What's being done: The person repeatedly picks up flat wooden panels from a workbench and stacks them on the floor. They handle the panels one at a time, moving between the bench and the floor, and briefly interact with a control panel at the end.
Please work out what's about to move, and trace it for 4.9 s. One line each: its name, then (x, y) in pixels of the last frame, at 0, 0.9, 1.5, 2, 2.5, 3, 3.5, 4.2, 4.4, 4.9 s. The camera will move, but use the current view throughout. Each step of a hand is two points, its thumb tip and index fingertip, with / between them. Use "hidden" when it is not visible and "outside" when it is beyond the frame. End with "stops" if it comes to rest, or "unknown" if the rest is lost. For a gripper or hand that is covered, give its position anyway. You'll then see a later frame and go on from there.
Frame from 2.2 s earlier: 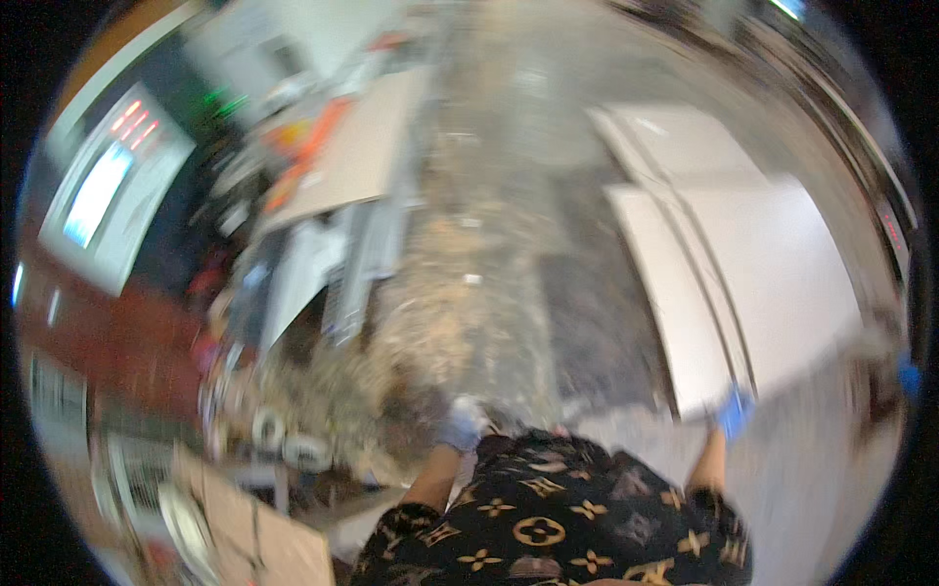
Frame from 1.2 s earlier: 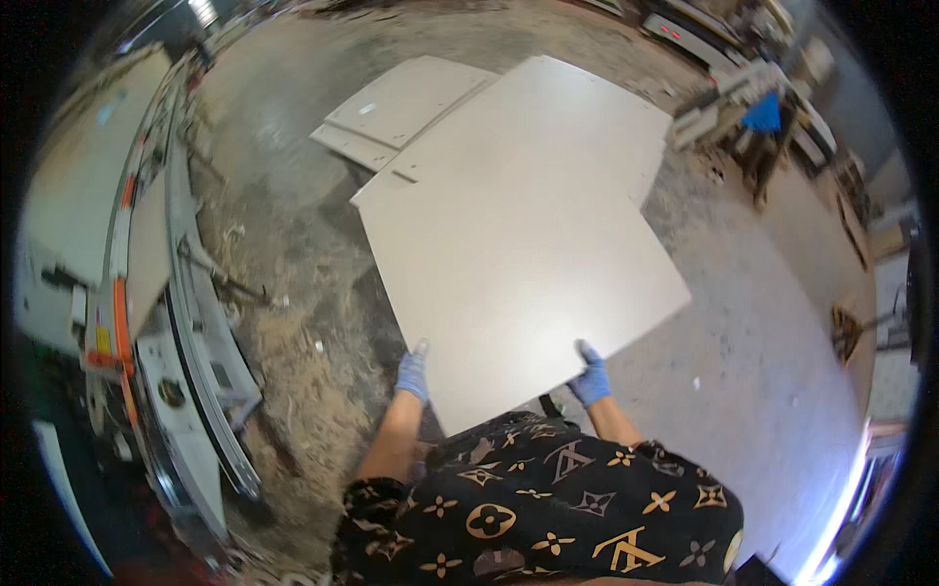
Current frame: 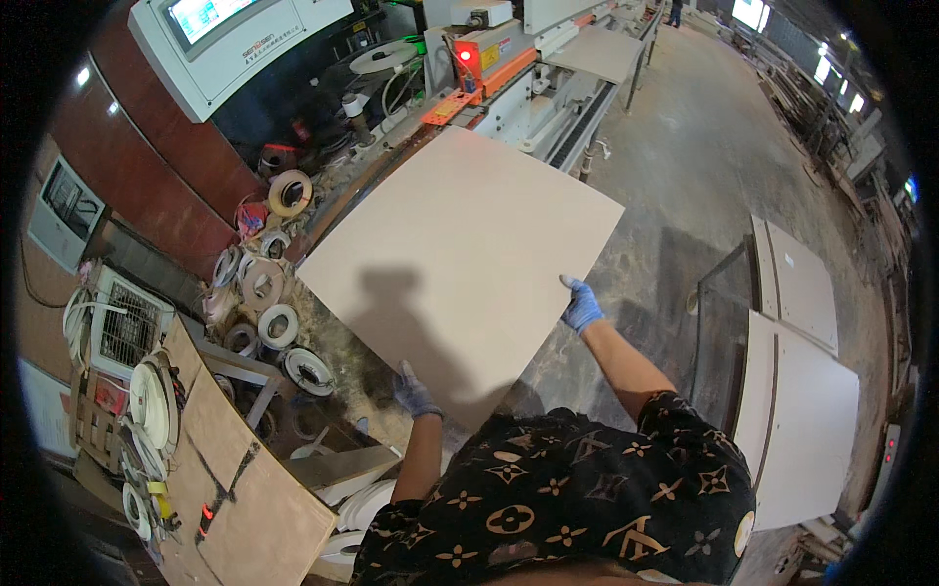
plain beige square panel: (462, 264) (486, 195) (601, 62) stops
beige panel with drilled holes: (807, 425) (807, 425) (807, 425) (793, 431) (798, 437) (792, 437) (726, 449) (562, 309) (498, 298) (451, 257)
left hand: (404, 361)/(403, 362) (434, 265)/(423, 267) (455, 256)/(439, 249) (499, 344)/(476, 324) (563, 400)/(550, 377) (648, 437)/(652, 414) (645, 408)/(637, 401) (424, 393)/(418, 393) (382, 416)/(379, 415) (382, 411)/(381, 406)
right hand: (566, 276)/(552, 275) (550, 229)/(531, 238) (588, 313)/(577, 312) (733, 509)/(733, 520) (748, 518)/(746, 521) (727, 516)/(720, 515) (719, 541)/(714, 527) (666, 387)/(657, 373) (621, 333)/(610, 323) (530, 284)/(516, 295)

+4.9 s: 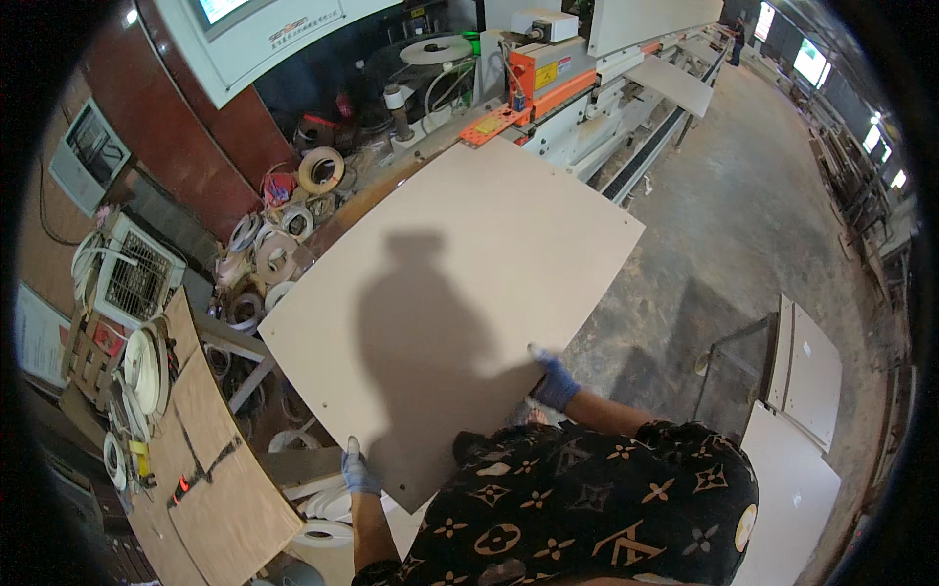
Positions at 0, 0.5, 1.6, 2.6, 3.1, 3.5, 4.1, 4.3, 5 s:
beige panel with drilled holes: (448, 308) (483, 264) (643, 125) stops
large beige panel with label: (785, 491) (785, 491) (785, 491) (747, 469) (688, 450) (648, 430) (516, 401) (467, 389) (433, 315)
left hand: (351, 440)/(354, 431) (351, 432)/(358, 426) (425, 325)/(421, 314) (597, 443)/(602, 434) (585, 354)/(585, 364) (490, 364)/(492, 368) (307, 498)/(317, 485) (300, 512)/(312, 502) (326, 496)/(342, 485)
right hand: (533, 346)/(516, 352) (529, 338)/(507, 349) (610, 340)/(596, 341) (661, 527)/(657, 523) (658, 544)/(652, 528) (682, 554)/(679, 539) (668, 431)/(655, 418) (622, 380)/(607, 371) (527, 369)/(510, 375)

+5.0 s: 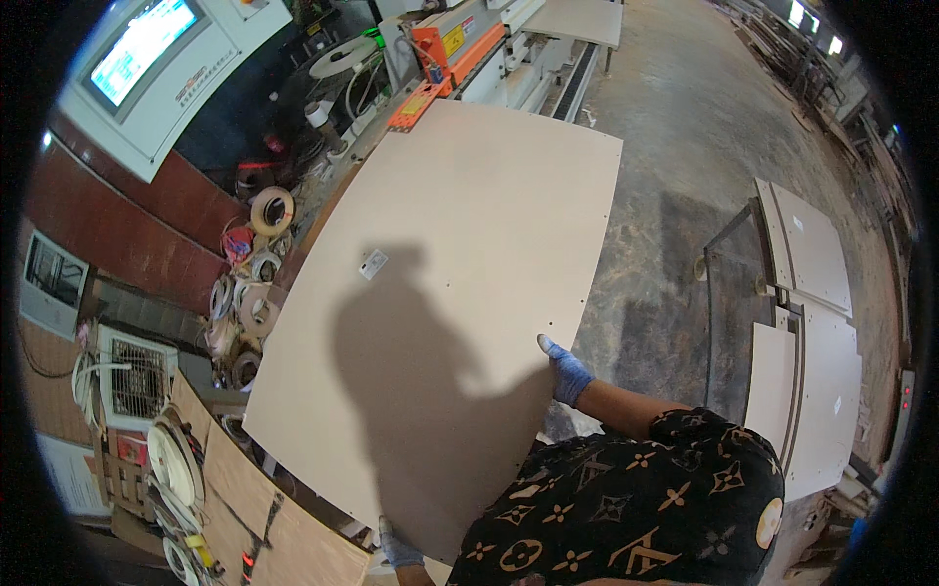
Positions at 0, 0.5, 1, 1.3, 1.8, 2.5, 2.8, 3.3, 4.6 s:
large beige panel with label: (433, 308) (489, 264) (520, 210) (568, 221) (565, 19) stops
small beige panel with label and holes: (825, 396) (825, 396) (825, 396) (825, 396) (834, 399) (806, 419) (773, 441) (744, 388) (486, 192)
left hand: (380, 519)/(393, 504) (390, 459)/(405, 449) (468, 346)/(480, 349) (506, 356)/(514, 360) (546, 382)/(551, 385) (678, 389)/(674, 387) (728, 396)/(721, 398) (690, 399)/(686, 391) (408, 251)/(421, 249)
right hand: (542, 336)/(526, 346) (544, 311)/(526, 320) (574, 243)/(566, 250) (729, 401)/(725, 401) (779, 460)/(784, 460) (728, 478)/(728, 477) (715, 523)/(715, 523) (733, 496)/(724, 491) (559, 249)/(544, 251)

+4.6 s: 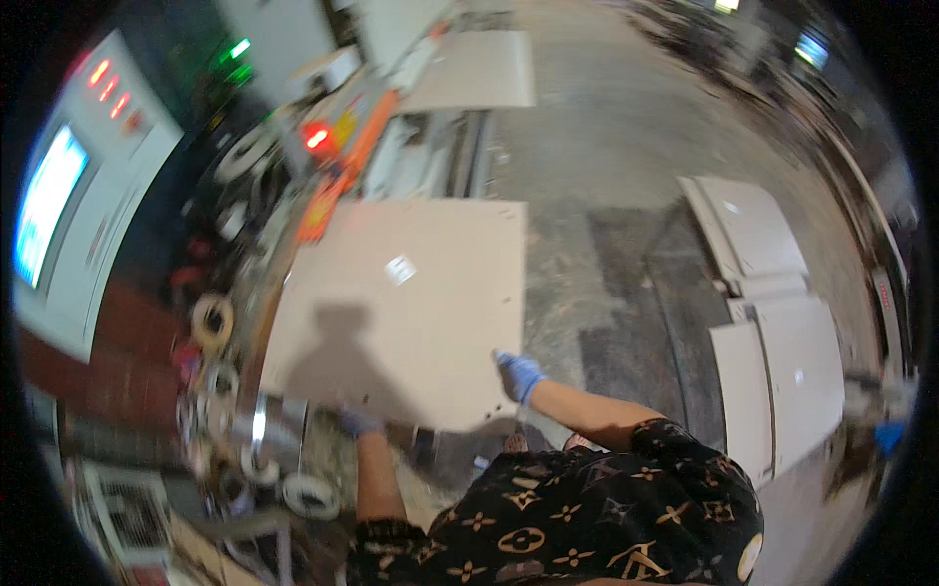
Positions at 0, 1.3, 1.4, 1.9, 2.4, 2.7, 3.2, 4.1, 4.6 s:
small beige panel with label and holes: (403, 308) (458, 167) (328, 266) (328, 266) hidden hidden hidden hidden hidden
left hand: (336, 392)/(350, 380) (476, 206)/(451, 199) (521, 195)/(506, 186) (577, 143)/(572, 142) (629, 126)/(627, 128) (614, 141)/(607, 143) (686, 124)/(682, 125) (747, 152)/(743, 153) (794, 172)/(791, 173)
right hand: (504, 350)/(487, 353) (626, 250)/(623, 253) (629, 239)/(623, 243) (616, 160)/(613, 164) (666, 157)/(664, 162) (685, 133)/(683, 138) (722, 187)/(723, 192) (788, 193)/(787, 196) (815, 217)/(814, 219)

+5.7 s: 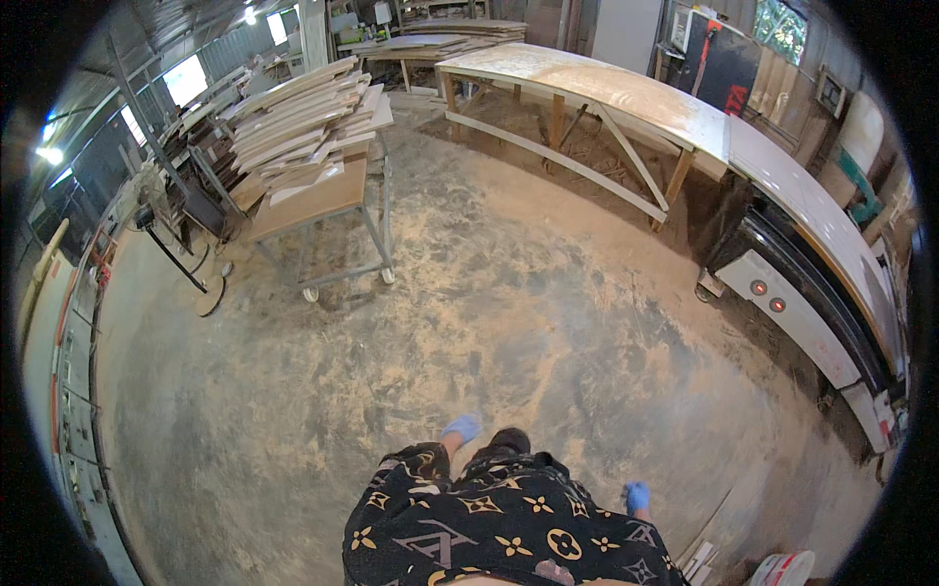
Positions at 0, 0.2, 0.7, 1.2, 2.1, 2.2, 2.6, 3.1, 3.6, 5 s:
thin white offcut strip: hidden hidden hidden (728, 157) (706, 153) (706, 154) (709, 154) (737, 156) (737, 156) hidden
narrow beige slat with holes: hidden hidden hidden (734, 153) (720, 138) (719, 138) (722, 130) (756, 139) (776, 170) (773, 157)
long narrow beige slat: hidden hidden hidden (733, 159) (733, 159) (733, 159) (733, 159) (699, 133) (705, 139) (734, 175)
narrow beige slat with holes: hidden hidden hidden (784, 197) (784, 197) (784, 197) (784, 197) (784, 197) hidden (746, 167)
left hand: (481, 428)/(477, 425) (472, 425)/(470, 425) (605, 260)/(599, 262) (677, 220)/(672, 228) (697, 153)/(699, 159) (696, 153)/(699, 159) (695, 149)/(697, 152) (726, 145)/(728, 150) (702, 122)/(700, 126) (737, 159)/(729, 163)
right hand: (625, 481)/(625, 481) (654, 412)/(653, 412) (676, 409)/(674, 413) (738, 283)/(738, 289) (731, 160)/(731, 157) (731, 162)/(731, 157) (728, 149)/(725, 142) (769, 167)/(765, 158) (789, 200)/(786, 186) (768, 161)/(760, 164)

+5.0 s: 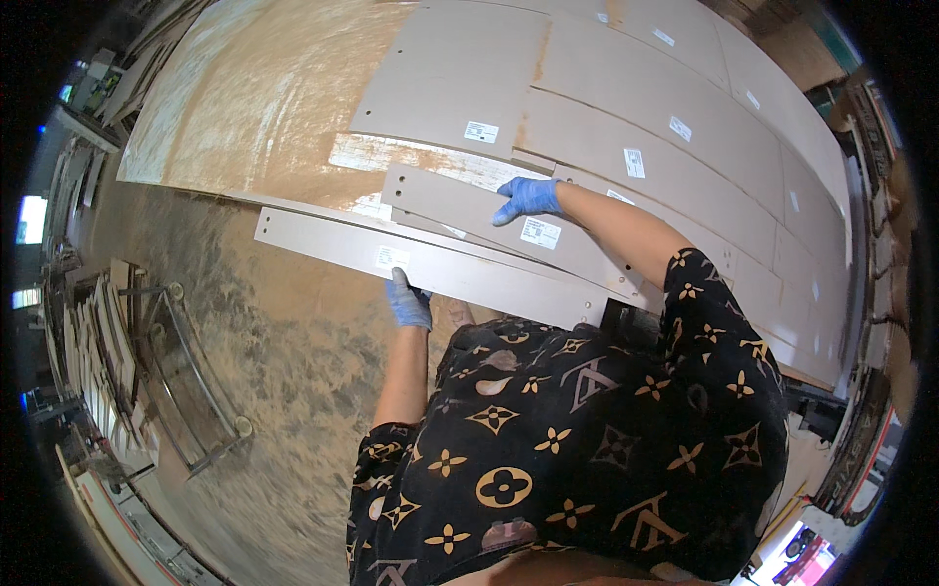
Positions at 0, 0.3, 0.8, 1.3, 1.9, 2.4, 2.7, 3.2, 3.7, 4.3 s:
narrow beige slat with holes: (506, 220) (497, 189) (497, 306) (479, 307) (487, 302) (533, 335) (535, 339) (523, 346) (524, 352) (528, 340)
long narrow beige slat: (418, 267) (426, 265) (324, 249) (312, 257) (308, 258) (308, 252) (306, 256) (287, 304) (287, 336) (292, 394)
narrow beige slat with holes: (448, 233) (429, 203) hidden hidden hidden hidden hidden hidden hidden hidden
narrow beige slat with hole clusters: (646, 207) (646, 207) (646, 207) (567, 217) (524, 168) (475, 283) (475, 296) (467, 315) (467, 329) (457, 336)
long beige board with label: (767, 298) (767, 298) (767, 298) (767, 298) (767, 298) (767, 298) (767, 298) (721, 275) (693, 181) (626, 150)
left hand: (395, 266)/(395, 256) (399, 271)/(401, 260) (433, 282)/(450, 268) (411, 287)/(431, 273) (422, 286)/(437, 273) (400, 299)/(423, 266) (411, 296)/(429, 272) (397, 326)/(412, 301) (392, 351)/(402, 323) (398, 376)/(399, 352)
right hand: (498, 223)/(495, 202) (487, 187)/(480, 174) (522, 252)/(521, 222) (553, 217)/(555, 189) (506, 152)/(511, 129) (442, 295)/(436, 254) (564, 242)/(552, 225) (600, 208)/(615, 206) (633, 112)/(638, 67) (654, 187)/(666, 143)

